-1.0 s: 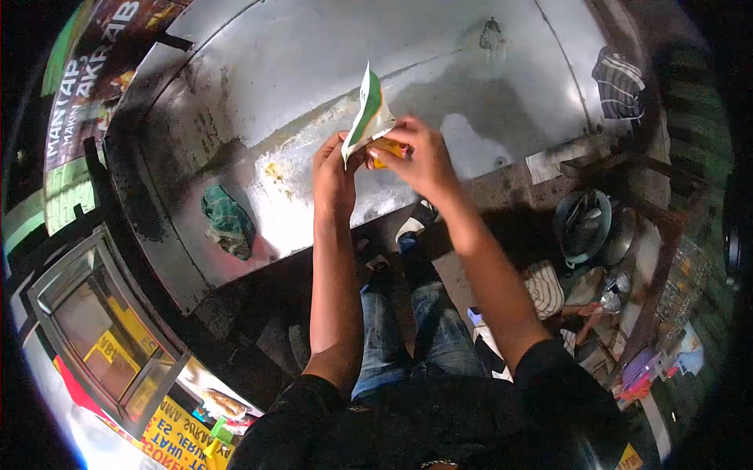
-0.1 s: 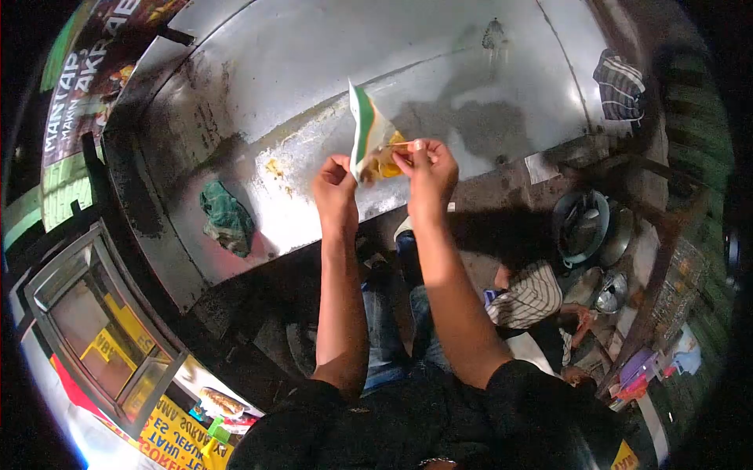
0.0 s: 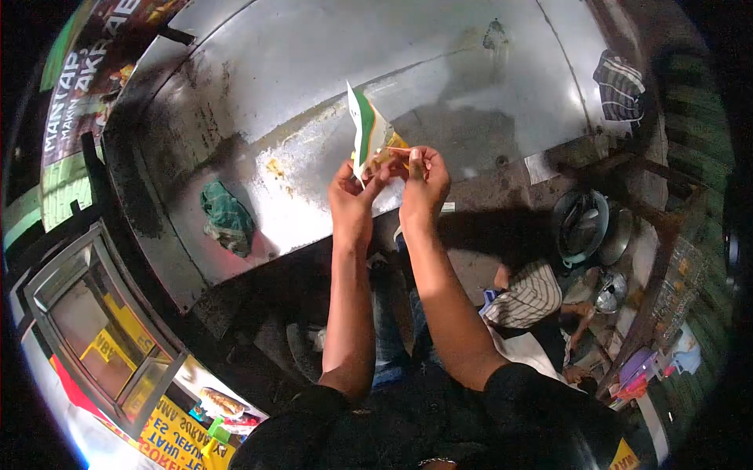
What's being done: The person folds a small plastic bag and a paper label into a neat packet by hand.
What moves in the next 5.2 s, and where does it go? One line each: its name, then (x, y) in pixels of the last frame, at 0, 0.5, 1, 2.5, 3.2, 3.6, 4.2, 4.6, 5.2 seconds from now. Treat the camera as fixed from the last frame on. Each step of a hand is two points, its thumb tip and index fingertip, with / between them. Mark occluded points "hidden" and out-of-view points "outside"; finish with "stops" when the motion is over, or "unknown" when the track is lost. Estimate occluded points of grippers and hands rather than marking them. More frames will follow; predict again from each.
green-and-white plastic pouch with yellow contents: (373, 137) (378, 136) (379, 140) (374, 148) (370, 149) (356, 153) (353, 153) (358, 157) (363, 154)
left hand: (384, 172)/(377, 165) (387, 173)/(386, 156) (386, 168)/(388, 162) (375, 168)/(376, 167) (371, 158)/(371, 156) (355, 167)/(358, 163) (343, 162)/(346, 161) (361, 171)/(359, 175) (360, 172)/(362, 174)
right hand: (416, 149)/(410, 154) (394, 178)/(400, 173) (392, 170)/(395, 159) (387, 172)/(391, 170) (382, 176)/(378, 179) (379, 185)/(375, 186) (376, 179)/(382, 183) (374, 180)/(374, 182) (372, 173)/(375, 176)

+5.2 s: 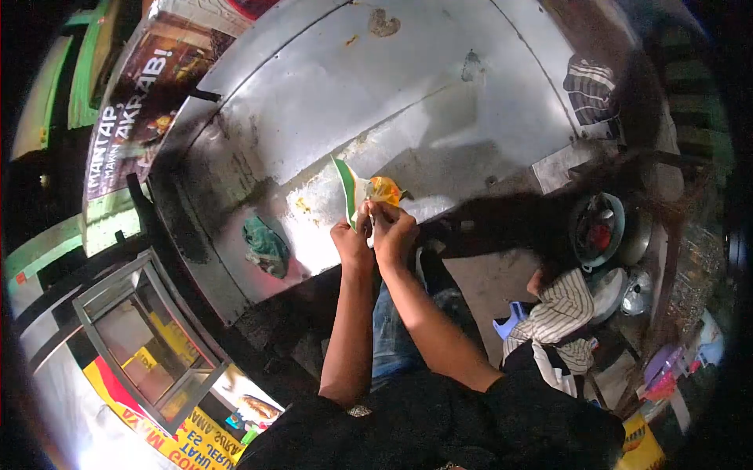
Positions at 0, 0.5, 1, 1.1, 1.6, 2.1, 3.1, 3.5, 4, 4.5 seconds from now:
green-and-white plastic pouch with yellow contents: (365, 192) (361, 188) (360, 191) (358, 189) (360, 190) (358, 179) (359, 179) (364, 182) (369, 175) (369, 173)
left hand: (364, 206)/(367, 206) (361, 214)/(363, 203) (356, 216)/(356, 201) (355, 214)/(355, 200) (360, 202)/(361, 207) (357, 197)/(362, 195) (361, 204)/(363, 199) (350, 204)/(350, 201) (335, 196)/(334, 196) (361, 192)/(362, 188)
right hand: (372, 205)/(376, 207) (369, 199)/(371, 201) (374, 194)/(379, 198) (373, 191)/(377, 197) (366, 201)/(365, 205) (367, 196)/(366, 195) (363, 195)/(369, 200) (377, 192)/(385, 191) (399, 179)/(402, 183) (377, 182)/(384, 181)

